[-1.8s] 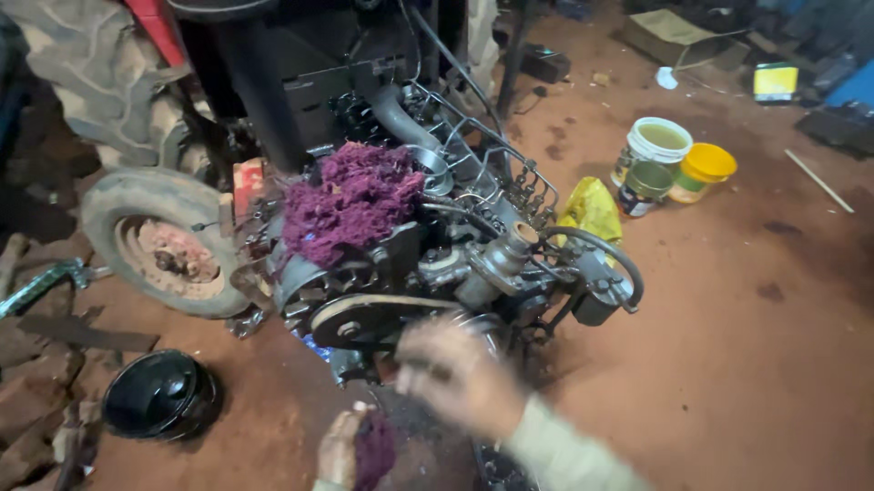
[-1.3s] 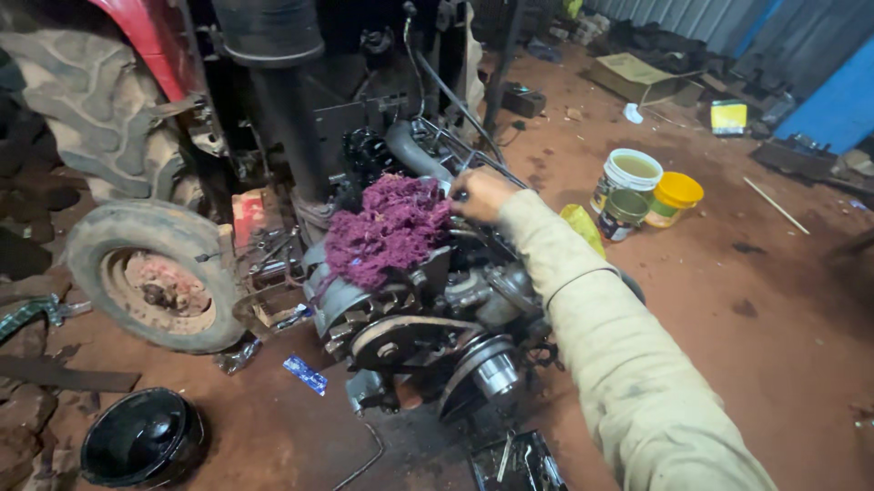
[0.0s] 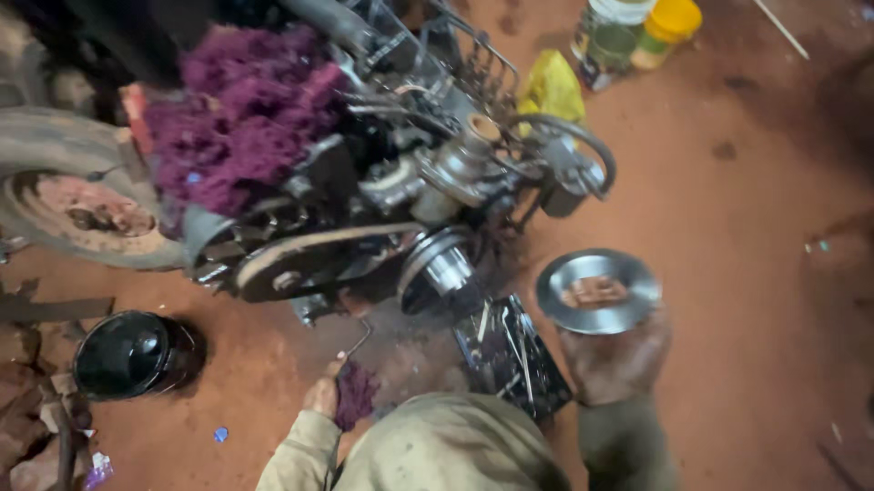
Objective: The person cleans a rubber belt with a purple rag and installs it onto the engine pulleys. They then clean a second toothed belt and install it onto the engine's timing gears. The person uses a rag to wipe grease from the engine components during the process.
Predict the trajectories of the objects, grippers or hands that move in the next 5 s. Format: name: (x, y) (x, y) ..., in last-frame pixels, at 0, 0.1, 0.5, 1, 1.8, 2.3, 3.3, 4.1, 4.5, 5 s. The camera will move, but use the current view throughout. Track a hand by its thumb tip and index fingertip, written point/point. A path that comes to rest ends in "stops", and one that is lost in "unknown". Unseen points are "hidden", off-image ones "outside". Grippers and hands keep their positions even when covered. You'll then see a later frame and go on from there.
small purple rag wad: (355, 393) (356, 405) (343, 426) (322, 441) (334, 437) (336, 444) (339, 447) (327, 448) (341, 453) (336, 456)
shiny steel pulley disc: (595, 291) (564, 317) (494, 317) (457, 290) (454, 288) stops
left hand: (348, 366)/(358, 374) (346, 369)/(354, 378) (332, 381)/(347, 399) (315, 397)/(321, 402) (321, 395)/(330, 406) (323, 406)/(327, 412) (327, 408)/(330, 413) (316, 404)/(328, 421) (328, 406)/(339, 420) (325, 409)/(333, 423)
right hand: (655, 289)/(610, 286) (616, 314)/(582, 310) (520, 306)/(511, 303) (463, 289)/(487, 286) (434, 309)/(480, 275) (441, 302)/(478, 277) (471, 290)/(479, 289) (449, 316)/(488, 282) (441, 299)/(476, 272) (440, 316)/(486, 271)

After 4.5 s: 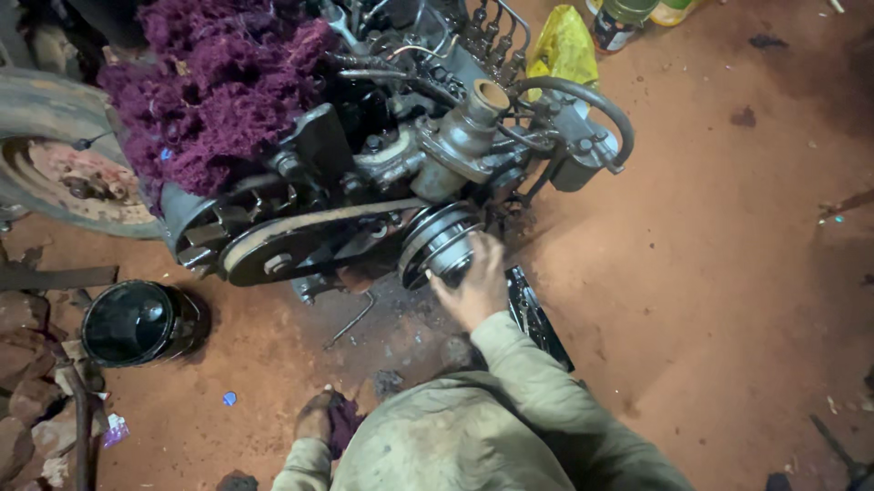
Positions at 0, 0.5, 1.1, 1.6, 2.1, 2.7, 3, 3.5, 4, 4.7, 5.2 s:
small purple rag wad: (343, 423) (339, 425) (395, 339) (374, 316) (349, 290) (350, 295) (355, 302) (380, 337) (385, 364) (389, 374) (389, 374)
left hand: (327, 377)/(340, 390) (324, 381)/(334, 393) (386, 303)/(383, 302) (372, 274)/(358, 270) (361, 271)/(349, 270) (359, 272)/(348, 272) (362, 271)/(349, 270) (383, 305)/(374, 306) (387, 328)/(379, 328) (390, 339)/(383, 338) (390, 340)/(384, 341)
right hand: (436, 268)/(472, 238) (435, 286)/(483, 238) (458, 268)/(483, 249) (461, 259)/(473, 252) (423, 259)/(461, 229) (427, 257)/(467, 228) (438, 247)/(472, 225) (453, 233)/(466, 230) (450, 236)/(463, 235) (439, 243)/(471, 229) (447, 248)/(469, 232)

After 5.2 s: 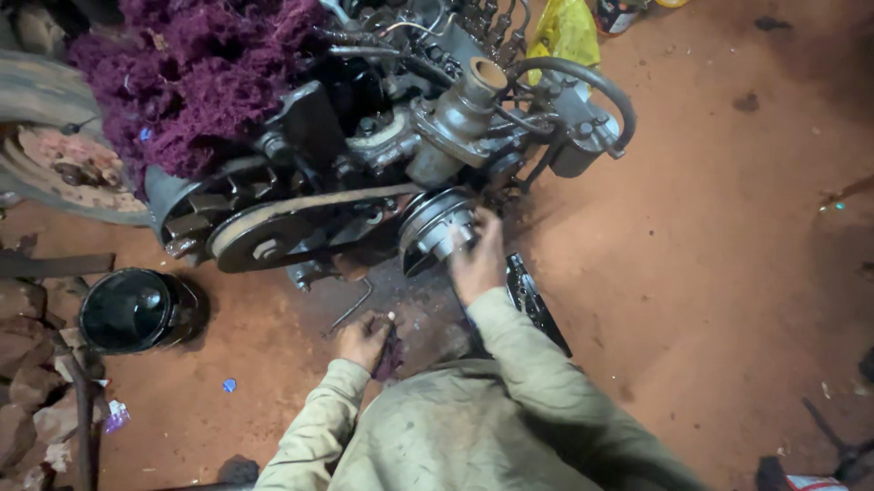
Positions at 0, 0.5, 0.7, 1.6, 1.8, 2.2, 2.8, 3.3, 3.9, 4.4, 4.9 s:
small purple rag wad: (388, 355) (394, 334) (408, 314) (450, 296) (453, 295) (447, 294) (445, 304) (443, 299) (429, 292) (426, 293) (417, 294)
left hand: (390, 321)/(383, 321) (392, 297)/(388, 296) (404, 278)/(404, 279) (444, 253)/(461, 251) (446, 254)/(459, 251) (440, 253)/(454, 253) (434, 258)/(458, 253) (434, 257)/(450, 261) (410, 253)/(426, 247) (414, 253)/(427, 254) (405, 250)/(420, 250)
right hand: (449, 229)/(473, 212) (439, 226)/(474, 209) (460, 215)/(475, 216) (439, 225)/(472, 208) (455, 217)/(470, 217) (463, 215)/(460, 217) (427, 236)/(467, 210) (453, 222)/(462, 225) (427, 232)/(460, 212) (457, 223)/(465, 231) (452, 224)/(453, 231)

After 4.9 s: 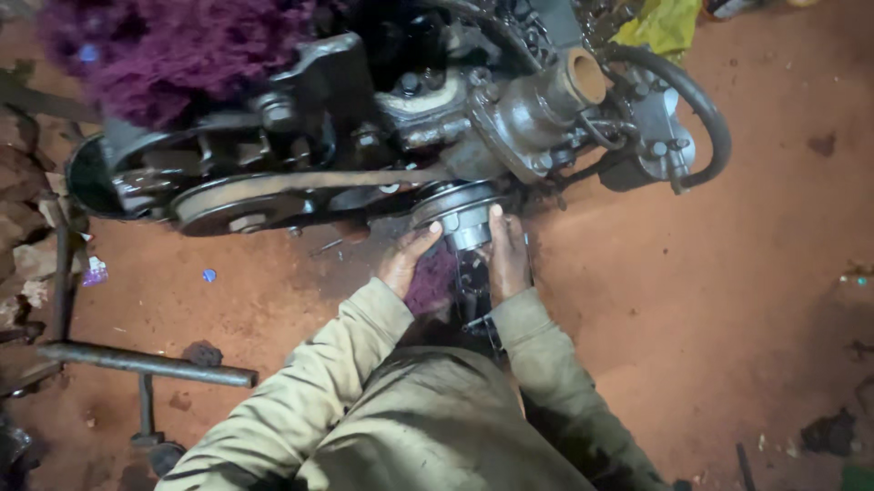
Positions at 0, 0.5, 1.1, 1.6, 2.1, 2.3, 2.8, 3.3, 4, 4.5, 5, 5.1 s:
small purple rag wad: (430, 277) (423, 273) (428, 267) (431, 270) (440, 267) (442, 266) (449, 275) (416, 293) (420, 321) (363, 320) (368, 337) (350, 323)
shiny steel pulley disc: (462, 211) (452, 215) (453, 208) (457, 206) (457, 204) (454, 204) (450, 211) (439, 224) stops
left hand: (434, 227)/(449, 230) (414, 213)/(452, 225) (416, 217)/(454, 222) (414, 213)/(448, 219) (437, 224)/(468, 226) (441, 224)/(465, 219) (454, 227)/(470, 221) (432, 272)/(440, 271) (377, 299)/(411, 281) (360, 269)/(370, 255) (373, 288)/(352, 296) (352, 266)/(331, 276)
right hand: (494, 215)/(491, 220) (428, 233)/(502, 207) (443, 225)/(498, 205) (451, 219)/(497, 214) (456, 222)/(497, 205) (458, 220)/(497, 213) (477, 218)/(500, 221) (495, 243)/(495, 237) (423, 335)/(421, 296) (348, 358)/(360, 316) (451, 300)/(355, 266) (455, 311)/(355, 277)

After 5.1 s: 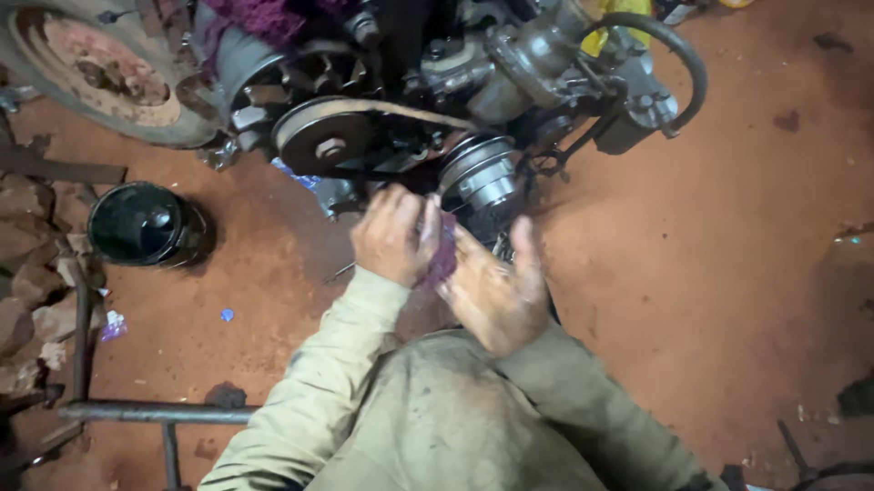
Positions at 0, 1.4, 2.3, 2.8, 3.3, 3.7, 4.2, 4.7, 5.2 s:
small purple rag wad: (440, 251) (425, 300) (489, 259) (493, 255) (504, 256) (486, 260) (463, 260) (473, 255) (492, 235)
shiny steel pulley disc: (481, 172) (495, 185) (487, 202) (483, 194) (483, 200) (484, 203) (478, 206) (482, 207) (488, 207)
left hand: (436, 200)/(420, 211) (424, 297)/(409, 280) (483, 219)/(502, 234) (490, 215)/(501, 215) (504, 208)/(504, 214) (485, 209)/(496, 220) (460, 218)/(477, 233) (469, 211)/(488, 219) (490, 186)/(500, 192)
right hand: (531, 220)/(434, 218) (485, 195)/(516, 174) (509, 188)/(528, 201) (509, 177)/(514, 189) (509, 182)/(516, 187) (509, 182)/(514, 188) (508, 181)/(513, 183) (510, 177)/(511, 171) (520, 185)/(515, 193)

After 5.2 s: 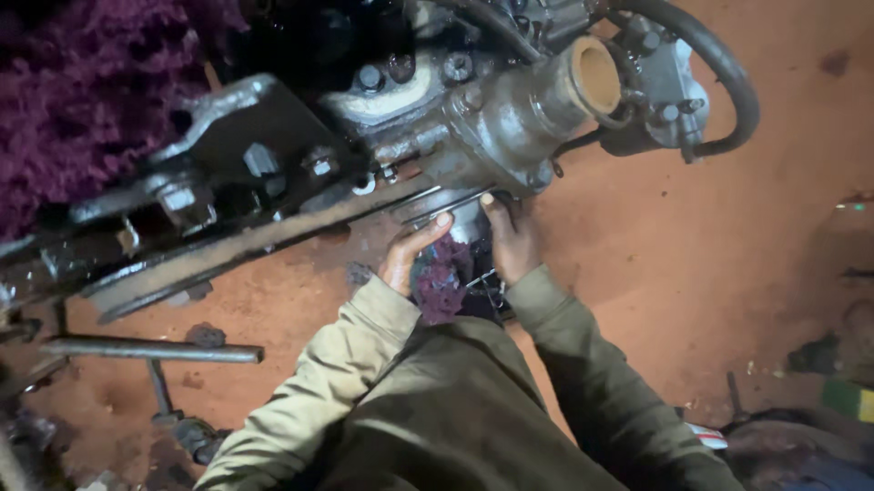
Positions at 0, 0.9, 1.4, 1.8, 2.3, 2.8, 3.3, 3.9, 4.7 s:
small purple rag wad: (441, 278) (361, 325) (365, 336) (347, 342) (415, 280) (348, 283) (436, 227) (528, 182) (449, 198)
shiny steel pulley disc: (452, 209) (440, 224) stops
left hand: (442, 219)/(459, 214) (345, 274)/(358, 273) (357, 292)/(374, 293) (332, 300)/(346, 295) (367, 309)/(400, 272) (360, 314)/(358, 290) (318, 333)/(316, 312) (335, 317)/(330, 297) (343, 315)/(329, 299)
right hand: (488, 199)/(485, 199) (625, 217)/(620, 205) (495, 184)/(497, 174) (445, 246)/(446, 232) (448, 303)/(427, 267) (368, 277)/(364, 259) (432, 254)/(449, 216) (516, 186)/(517, 163) (453, 223)/(458, 190)

